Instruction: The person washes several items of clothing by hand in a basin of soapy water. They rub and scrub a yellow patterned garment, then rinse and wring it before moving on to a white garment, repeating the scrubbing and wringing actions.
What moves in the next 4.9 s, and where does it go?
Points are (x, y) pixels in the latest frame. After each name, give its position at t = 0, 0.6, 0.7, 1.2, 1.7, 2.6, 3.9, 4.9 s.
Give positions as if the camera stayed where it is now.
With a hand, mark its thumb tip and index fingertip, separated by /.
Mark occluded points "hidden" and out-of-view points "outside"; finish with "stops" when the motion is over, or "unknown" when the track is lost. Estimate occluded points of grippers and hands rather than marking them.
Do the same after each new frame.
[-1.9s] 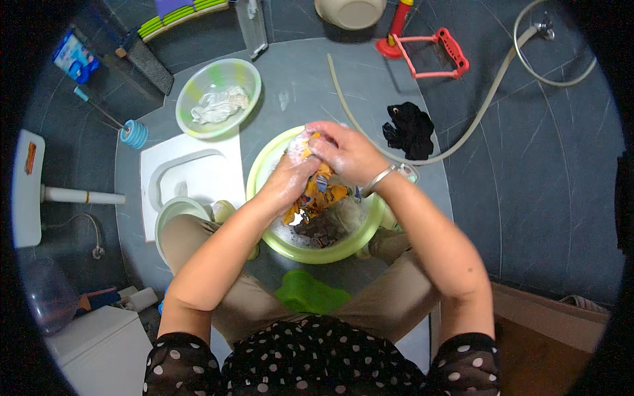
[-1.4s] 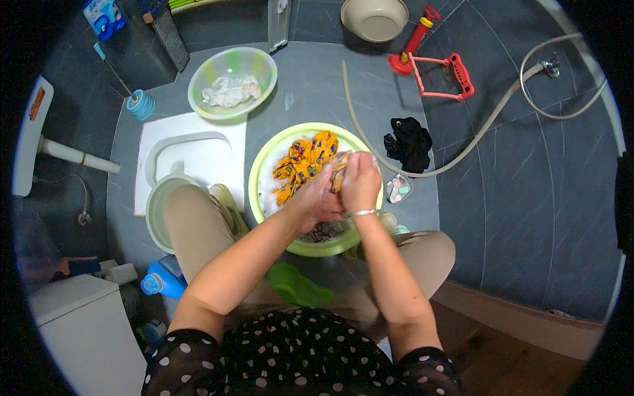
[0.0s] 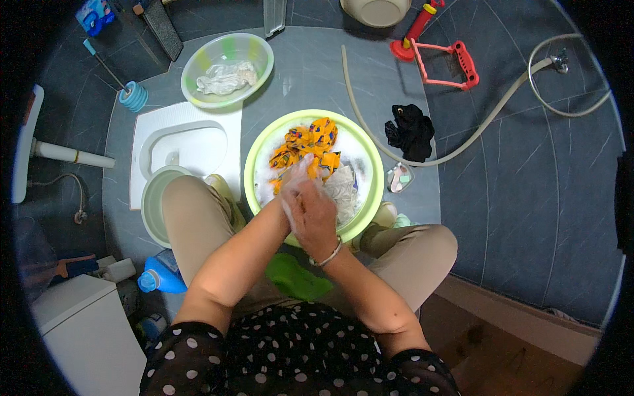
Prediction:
yellow patterned garment: (305, 150) (304, 151) (307, 154) (304, 152) (307, 156) (308, 159) (314, 168) (308, 164)
left hand: (316, 165)/(318, 163) (314, 177)/(317, 175) (325, 174)/(329, 178) (343, 187)/(345, 172) (318, 166)/(328, 167) (307, 162)/(314, 172) (318, 155)/(327, 168) (325, 165)/(331, 167)
right hand: (289, 196)/(293, 189) (312, 178)/(313, 173) (327, 165)/(330, 163) (319, 169)/(323, 164) (336, 151)/(334, 152) (289, 179)/(294, 179) (285, 198)/(293, 200) (330, 159)/(330, 158)

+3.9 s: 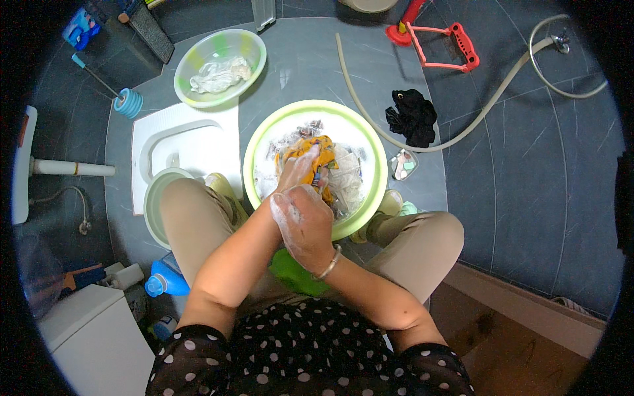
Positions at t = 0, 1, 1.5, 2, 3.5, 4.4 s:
yellow patterned garment: (312, 160) (306, 157) (320, 162) (319, 163) (291, 156) (288, 163)
left hand: (316, 147)/(326, 159) (324, 157)/(330, 158) (314, 138)/(341, 157) (318, 150)/(326, 153) (307, 139)/(323, 142) (325, 163)/(326, 163)
right hand: (283, 194)/(291, 196) (328, 150)/(328, 149) (306, 174)/(313, 167) (365, 131)/(360, 133) (321, 170)/(324, 160) (303, 168)/(311, 166)

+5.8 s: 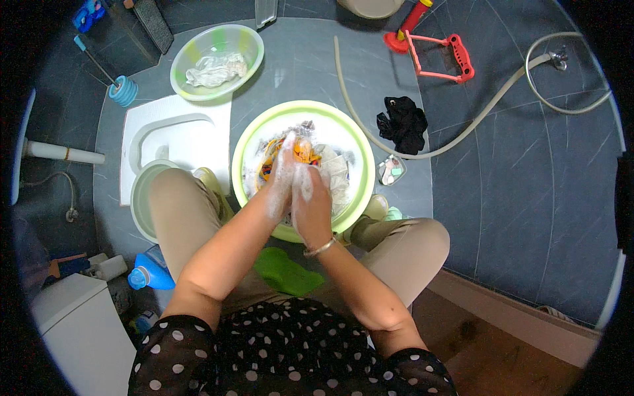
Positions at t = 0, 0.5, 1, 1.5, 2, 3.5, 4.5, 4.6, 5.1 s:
yellow patterned garment: (293, 158) (282, 161) (330, 166) (324, 146) (318, 145) (323, 156) (324, 152) stops
left hand: (294, 139)/(320, 152) (307, 154)/(318, 164) (326, 139)/(315, 106) (319, 122)/(326, 87) (329, 131)/(329, 125) (326, 139)/(334, 140) (325, 138)/(325, 142) (322, 136)/(322, 134) (312, 140)/(323, 100)
right hand: (295, 179)/(302, 167) (307, 157)/(311, 146) (359, 114)/(342, 112) (373, 117)/(354, 110) (371, 111)/(341, 111) (362, 152)/(361, 135) (361, 145)/(360, 141) (356, 156)/(359, 146) (346, 160)/(345, 114)

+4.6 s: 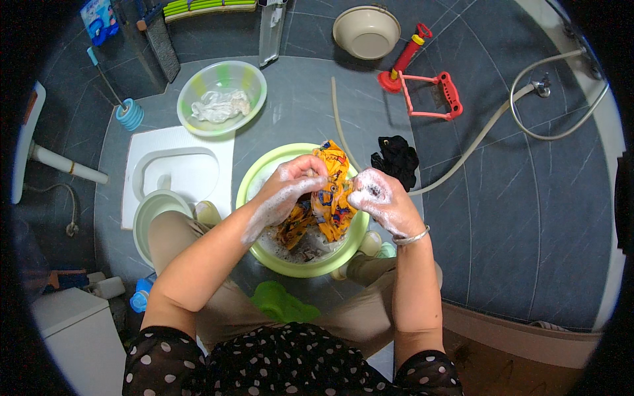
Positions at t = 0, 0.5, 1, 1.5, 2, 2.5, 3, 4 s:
left hand: (324, 183)/(324, 181) (315, 187)/(325, 150) (319, 176)/(319, 163) (326, 202)/(335, 186) (325, 176)/(324, 169) (333, 189)/(341, 167) (333, 194)/(339, 174) (328, 190)/(328, 180)
right hand: (353, 201)/(356, 192) (345, 204)/(344, 163) (349, 186)/(344, 180) (371, 183)/(360, 179) (375, 170)/(367, 176) (365, 161)/(357, 164) (367, 163)/(362, 162) (336, 200)/(345, 182)

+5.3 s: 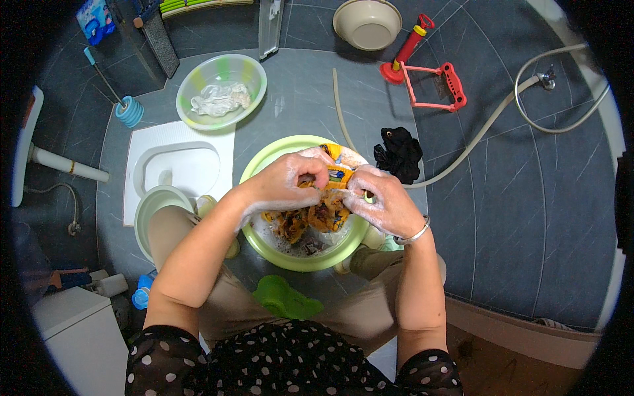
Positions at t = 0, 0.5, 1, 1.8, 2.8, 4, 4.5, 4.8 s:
yellow patterned garment: (321, 200) (319, 197) (324, 187) (299, 204) (317, 201) (318, 203) (296, 215) (312, 207)
left hand: (314, 200)/(315, 192) (321, 185)/(321, 178) (322, 163)/(333, 147) (317, 142)/(328, 161) (303, 138)/(310, 158) (310, 154)/(316, 166) (303, 146)/(315, 159) (315, 158)/(326, 161)
right hand: (350, 204)/(362, 195) (355, 194)/(367, 187) (348, 165)/(356, 144) (331, 152)/(336, 145) (296, 173)/(297, 163) (298, 176)/(299, 164) (305, 172)/(307, 162) (326, 143)/(330, 137)

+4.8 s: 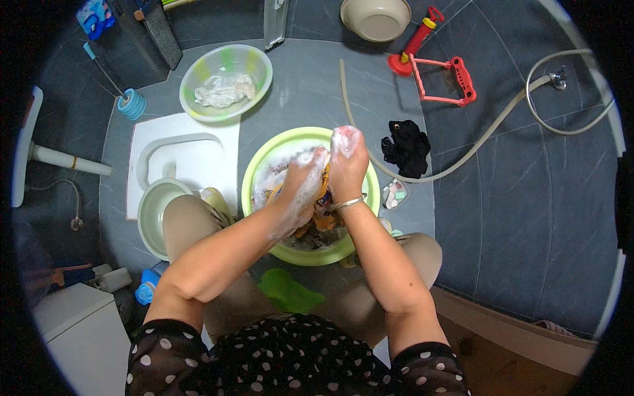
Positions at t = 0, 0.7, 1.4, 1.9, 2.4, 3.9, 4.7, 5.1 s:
yellow patterned garment: (319, 203) (325, 190) (310, 199) (308, 203) (302, 226) (291, 201) (296, 194) (286, 200)
left hand: (323, 152)/(333, 155) (319, 140)/(338, 149) (319, 164)/(311, 155) (307, 180)/(303, 171) (301, 203)/(297, 194) (309, 142)/(328, 156) (321, 148)/(330, 158) (317, 148)/(328, 161)
right hand: (334, 137)/(338, 130) (341, 134)/(343, 130) (329, 167)/(332, 166) (320, 172)/(324, 173) (318, 188)/(319, 184) (320, 146)/(318, 146) (339, 139)/(336, 141) (322, 151)/(321, 150)

